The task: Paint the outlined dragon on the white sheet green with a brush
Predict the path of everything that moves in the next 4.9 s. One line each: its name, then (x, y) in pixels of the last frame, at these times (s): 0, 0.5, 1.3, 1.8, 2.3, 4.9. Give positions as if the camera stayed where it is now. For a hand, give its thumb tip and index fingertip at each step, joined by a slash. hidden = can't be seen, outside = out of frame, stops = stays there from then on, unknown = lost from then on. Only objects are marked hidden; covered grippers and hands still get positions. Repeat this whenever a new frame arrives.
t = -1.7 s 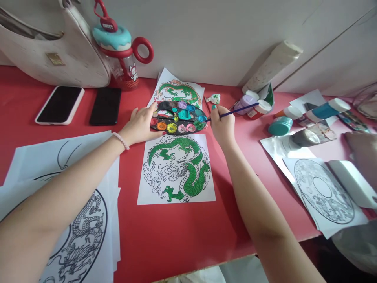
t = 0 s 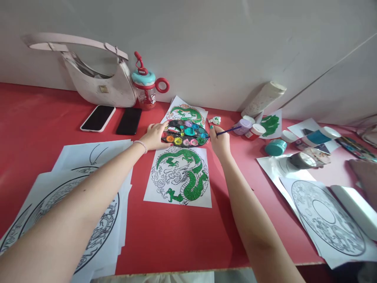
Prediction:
right hand: (209, 128)/(212, 138) (209, 130)/(212, 139) (212, 127)/(212, 137) (211, 127)/(212, 138) (208, 127)/(211, 137) (208, 139)/(215, 146)

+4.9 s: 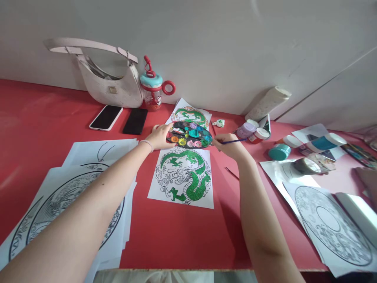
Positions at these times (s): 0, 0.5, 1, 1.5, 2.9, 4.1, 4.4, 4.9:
blue-handled paintbrush: (230, 141) (228, 145) (239, 140) (237, 140) (216, 156) (203, 161) (201, 161) (200, 162)
right hand: (213, 141)/(219, 148) (213, 143)/(216, 151) (220, 133)/(222, 143) (218, 134)/(220, 143) (183, 153)/(191, 160) (188, 157)/(198, 164) stops

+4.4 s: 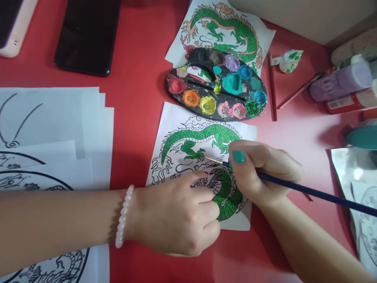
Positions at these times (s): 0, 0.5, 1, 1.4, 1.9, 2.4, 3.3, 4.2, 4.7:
blue-handled paintbrush: (284, 183) (280, 185) (278, 187) (276, 187) (273, 188) (277, 155) (272, 162) (269, 166) (267, 167)
right hand: (230, 153)/(256, 177) (230, 156)/(253, 180) (227, 157)/(250, 182) (229, 158)/(253, 182) (226, 161)/(254, 184) (226, 153)/(253, 160) (229, 148)/(253, 166) (230, 150)/(250, 167) (232, 151)/(249, 169)

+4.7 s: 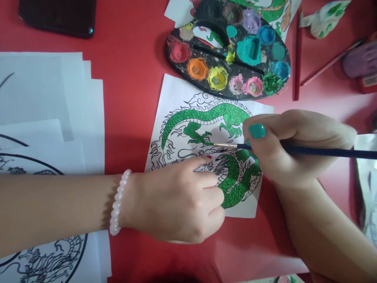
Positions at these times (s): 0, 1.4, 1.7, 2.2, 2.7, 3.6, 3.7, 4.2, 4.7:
blue-handled paintbrush: (295, 150) (286, 152) (285, 153) (288, 151) (285, 152) (283, 152) (286, 153) (283, 153) (285, 155)
right hand: (247, 132)/(268, 153) (247, 131)/(268, 154) (244, 134)/(269, 157) (251, 128)/(271, 155) (250, 130)/(271, 155) (246, 132)/(269, 157) (248, 131)/(279, 157) (249, 132)/(270, 158) (255, 129)/(283, 155)

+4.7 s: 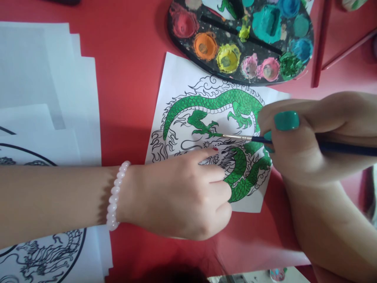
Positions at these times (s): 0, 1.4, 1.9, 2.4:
blue-handled paintbrush: (312, 145) (299, 148) stops
right hand: (277, 113)/(305, 146) (256, 124)/(277, 145) unknown

